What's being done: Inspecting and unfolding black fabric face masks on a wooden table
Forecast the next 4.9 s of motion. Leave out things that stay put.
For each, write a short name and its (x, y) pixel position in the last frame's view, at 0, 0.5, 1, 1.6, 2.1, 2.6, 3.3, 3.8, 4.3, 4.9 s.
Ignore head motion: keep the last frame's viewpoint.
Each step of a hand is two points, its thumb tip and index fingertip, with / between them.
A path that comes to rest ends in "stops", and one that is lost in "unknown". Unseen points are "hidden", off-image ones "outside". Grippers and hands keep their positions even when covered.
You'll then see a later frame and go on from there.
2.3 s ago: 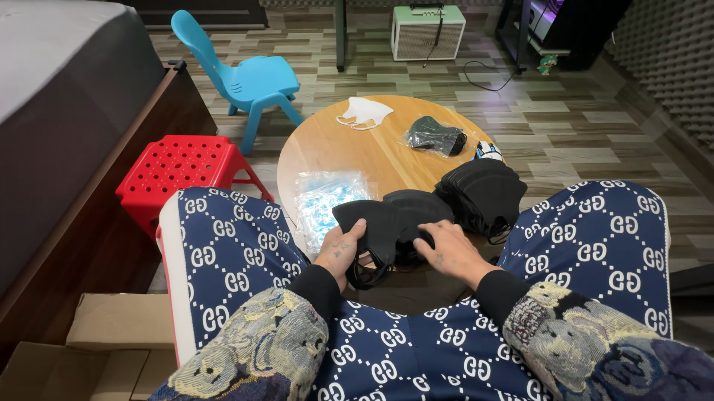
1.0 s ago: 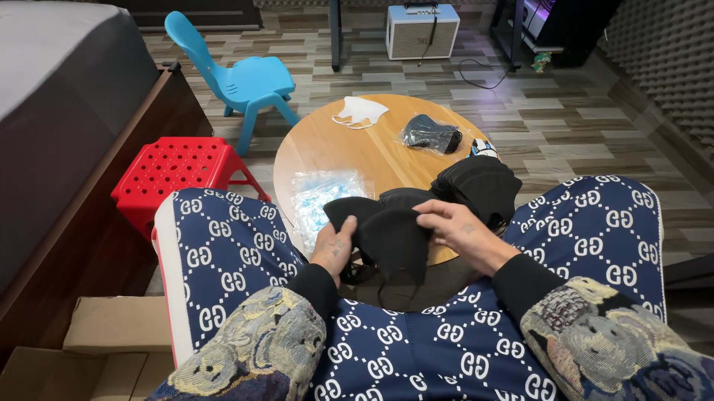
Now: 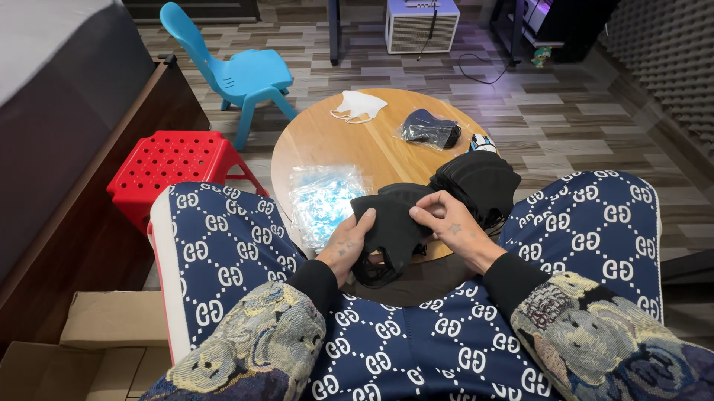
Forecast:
small stack of black masks: (382, 234) (392, 229) (391, 234) (361, 227) (365, 229) (367, 227) (357, 221) (375, 240) (387, 238) (393, 227)
black fabric mask: hidden hidden hidden (411, 206) (411, 206) (412, 206) (399, 226) (387, 229) (391, 227) hidden
left hand: (382, 204)/(377, 212) (358, 187)/(372, 185) (396, 197)/(391, 209) (358, 208)/(348, 219) (365, 208)/(351, 219) (367, 208)/(355, 216) (352, 213)/(340, 225) (387, 209)/(379, 216) (391, 179)/(388, 211) (362, 186)/(374, 183)
right hand: (410, 212)/(418, 207) (411, 203)/(407, 223) (410, 205)/(404, 223) (419, 225)/(421, 213) (415, 238)/(420, 220) (424, 233)/(427, 222) (423, 212)/(417, 200) (409, 219)/(414, 218) (412, 216)/(417, 214) (412, 208)/(405, 225)

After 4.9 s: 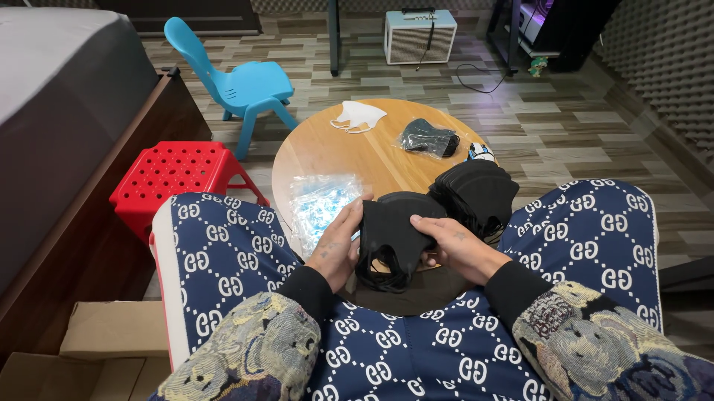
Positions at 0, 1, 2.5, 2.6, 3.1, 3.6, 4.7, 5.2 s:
small stack of black masks: (393, 238) (368, 241) (351, 227) (347, 227) (378, 248) (386, 246) stops
black fabric mask: hidden (408, 214) (415, 220) (418, 221) (389, 238) (390, 237) hidden hidden
left hand: (361, 199)/(373, 195) (367, 220)/(360, 230) (338, 221)/(328, 230) (334, 215)/(326, 223) (386, 215)/(380, 227) (382, 187)/(383, 222) (360, 200)/(375, 194) (396, 211)/(393, 230)
right hand: (410, 219)/(404, 236) (414, 230)/(417, 223) (448, 212)/(442, 204) (455, 209)/(449, 201) (410, 225)/(413, 222) (410, 228)/(416, 224) (410, 213)/(400, 233) (409, 212)/(410, 235)

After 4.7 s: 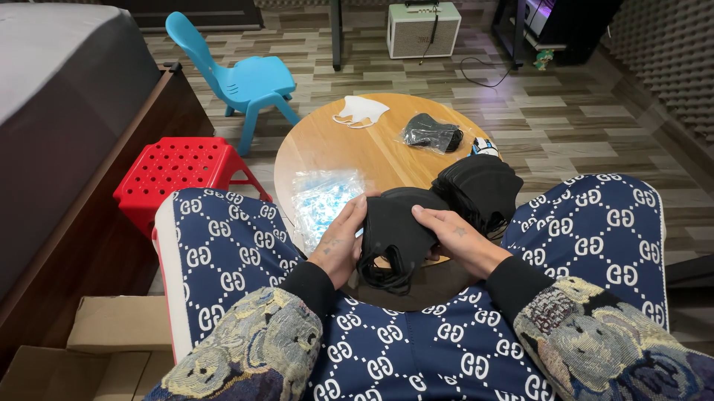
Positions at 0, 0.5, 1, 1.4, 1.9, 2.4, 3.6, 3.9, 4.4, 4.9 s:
small stack of black masks: (395, 236) (394, 241) (369, 235) (369, 236) (370, 236) (360, 225) (383, 244) (389, 243) (396, 237) (397, 238)
black fabric mask: hidden hidden (413, 209) (413, 209) (415, 213) (418, 215) (393, 233) (394, 232) hidden hidden
left hand: (364, 197)/(378, 190) (400, 208)/(397, 226) (366, 219)/(356, 227) (369, 218)/(358, 226) (374, 218)/(361, 226) (355, 212)/(343, 220) (396, 220)/(387, 222) (389, 199)/(388, 218) (377, 188)/(385, 196) (383, 199)/(381, 204)
right hand: (414, 210)/(404, 230) (413, 208)/(414, 231) (414, 232)/(419, 218) (414, 245)/(419, 227) (421, 234)/(425, 228) (447, 212)/(444, 203) (410, 221)/(415, 221) (411, 221)/(417, 215) (410, 214)/(408, 234) (411, 215)/(406, 229)

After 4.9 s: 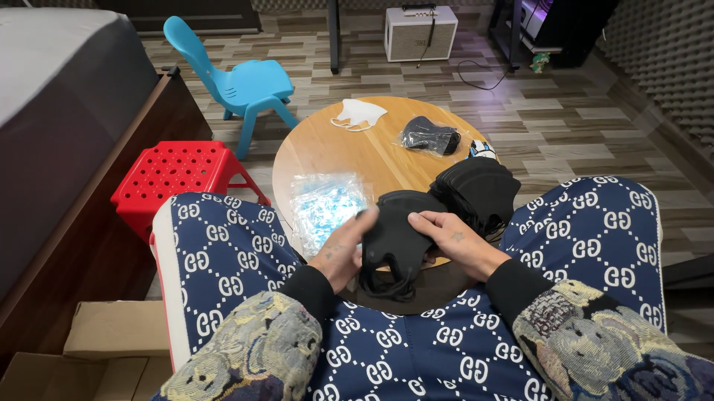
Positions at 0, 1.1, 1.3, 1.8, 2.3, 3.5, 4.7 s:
small stack of black masks: (395, 241) (408, 229) (407, 228) (406, 228) (405, 229) (434, 193) (403, 237)
clear plastic bag: (328, 208) (328, 208) (328, 208) (328, 208) (333, 210) (386, 241) (398, 236)
left hand: (381, 201)/(379, 206) (324, 236)/(302, 231) (321, 240)/(297, 236) (333, 222)/(324, 230) (344, 226)/(341, 217) (388, 233)/(383, 229) (402, 205)/(380, 169)
right hand: (409, 217)/(404, 232) (406, 215)/(416, 218) (409, 214)/(419, 217) (406, 217)/(415, 217) (405, 217)/(412, 214) (437, 183)/(436, 171) (415, 230)/(426, 232)

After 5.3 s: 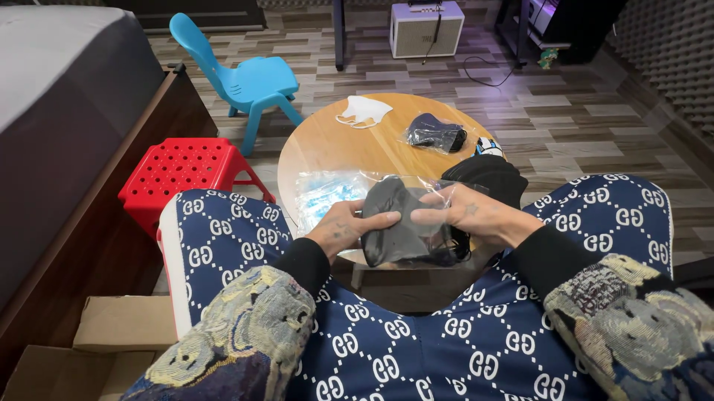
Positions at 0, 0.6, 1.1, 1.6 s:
small stack of black masks: (402, 223) (389, 213) (380, 184) (421, 182)
clear plastic bag: (404, 223) (394, 213) (380, 181) (421, 178)
left hand: (404, 218)/(392, 210) (387, 199)/(374, 198) (374, 178)/(367, 180) (394, 186)/(384, 188)
right hand: (417, 213)/(422, 216) (468, 160)/(462, 158) (419, 210)/(414, 218) (445, 196)/(444, 200)

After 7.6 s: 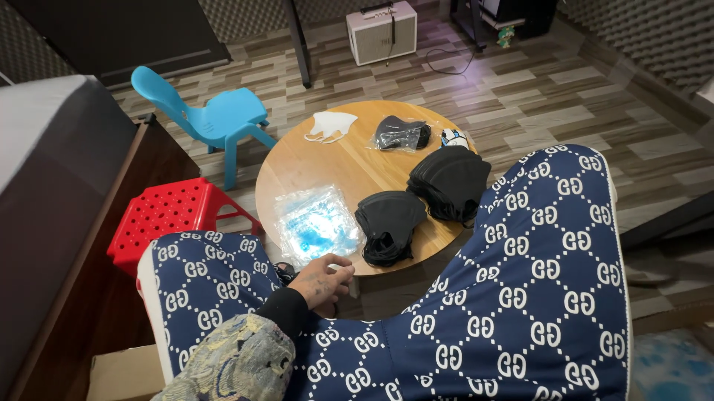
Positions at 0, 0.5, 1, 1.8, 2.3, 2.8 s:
left hand: (357, 267)/(350, 266) (359, 253)/(355, 251) (338, 202)/(337, 198) (375, 194)/(369, 193) (346, 186)/(374, 205) (353, 185)/(383, 202)

